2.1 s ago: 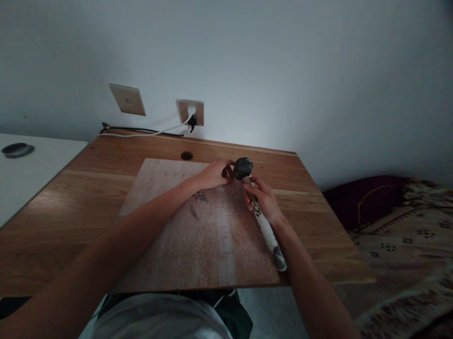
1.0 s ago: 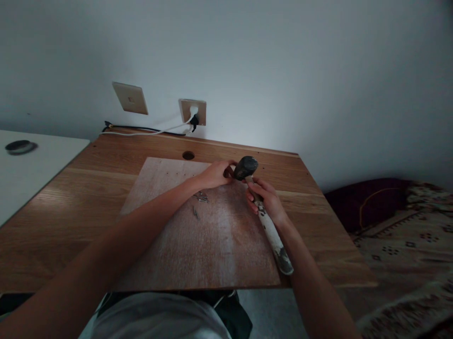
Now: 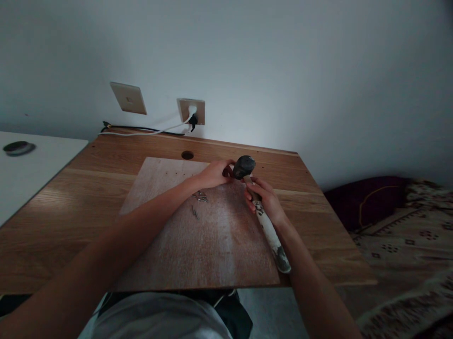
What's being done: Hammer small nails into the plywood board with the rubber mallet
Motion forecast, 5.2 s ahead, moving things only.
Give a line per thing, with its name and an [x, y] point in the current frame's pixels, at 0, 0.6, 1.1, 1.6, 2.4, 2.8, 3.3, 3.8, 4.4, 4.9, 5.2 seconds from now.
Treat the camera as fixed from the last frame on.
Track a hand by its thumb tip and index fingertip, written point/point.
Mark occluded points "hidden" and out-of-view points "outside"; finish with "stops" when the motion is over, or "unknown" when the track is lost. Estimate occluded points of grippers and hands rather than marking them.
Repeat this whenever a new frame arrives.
rubber mallet with white handle: [260, 211] [261, 209] [260, 210] [261, 208] [260, 209] [261, 208] [261, 208] [259, 206] [246, 205] [243, 208] [241, 208]
small metal nail: hidden hidden hidden hidden [216, 176] [227, 181] [222, 174] stops
left hand: [230, 179]/[238, 168] [229, 180]/[238, 169] [231, 180]/[237, 168] [199, 188]/[196, 186] [210, 179]/[215, 178] [217, 184]/[222, 187] [220, 177]/[222, 176] [221, 179]/[224, 178] [219, 178]/[227, 169] stops
right hand: [247, 183]/[247, 183] [248, 182]/[248, 182] [248, 182]/[248, 182] [249, 181]/[249, 182] [249, 182]/[249, 182] [249, 181]/[249, 182] [249, 181]/[249, 182] [250, 179]/[248, 180] [235, 178]/[232, 177] [232, 182]/[231, 182] [230, 183]/[229, 183]

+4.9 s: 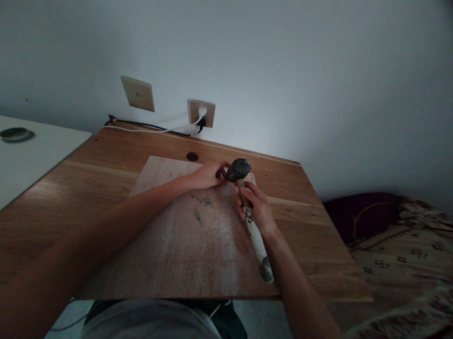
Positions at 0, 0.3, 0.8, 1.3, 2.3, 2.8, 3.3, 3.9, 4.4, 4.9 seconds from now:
rubber mallet with white handle: [249, 216] [247, 216] [247, 215] [248, 215] [249, 214] [247, 204] [242, 211] [239, 212] [244, 208] [243, 208]
left hand: [224, 182]/[232, 172] [225, 182]/[232, 174] [204, 201]/[205, 201] [206, 197]/[207, 198] [213, 184]/[217, 183] [214, 181]/[218, 180] [215, 181]/[221, 169] [217, 183]/[222, 171] [208, 205]/[207, 204] [207, 171]/[210, 170]
right hand: [240, 188]/[237, 188] [238, 189]/[235, 189] [239, 189]/[236, 187] [240, 189]/[236, 187] [243, 188]/[239, 186] [245, 172]/[238, 173] [233, 183]/[229, 184] [229, 186]/[227, 186] [239, 181]/[236, 179] [238, 181]/[233, 180]

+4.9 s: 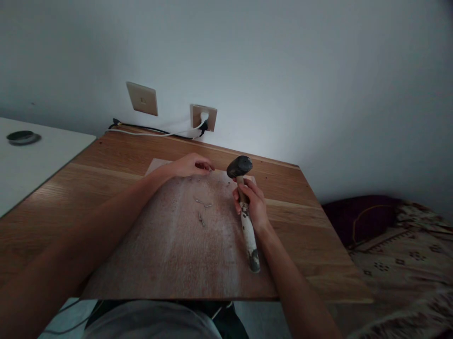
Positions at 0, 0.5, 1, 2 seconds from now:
left hand: [209, 174]/[212, 173] [205, 181]/[211, 178] [209, 181]/[210, 180] [207, 166]/[207, 165]

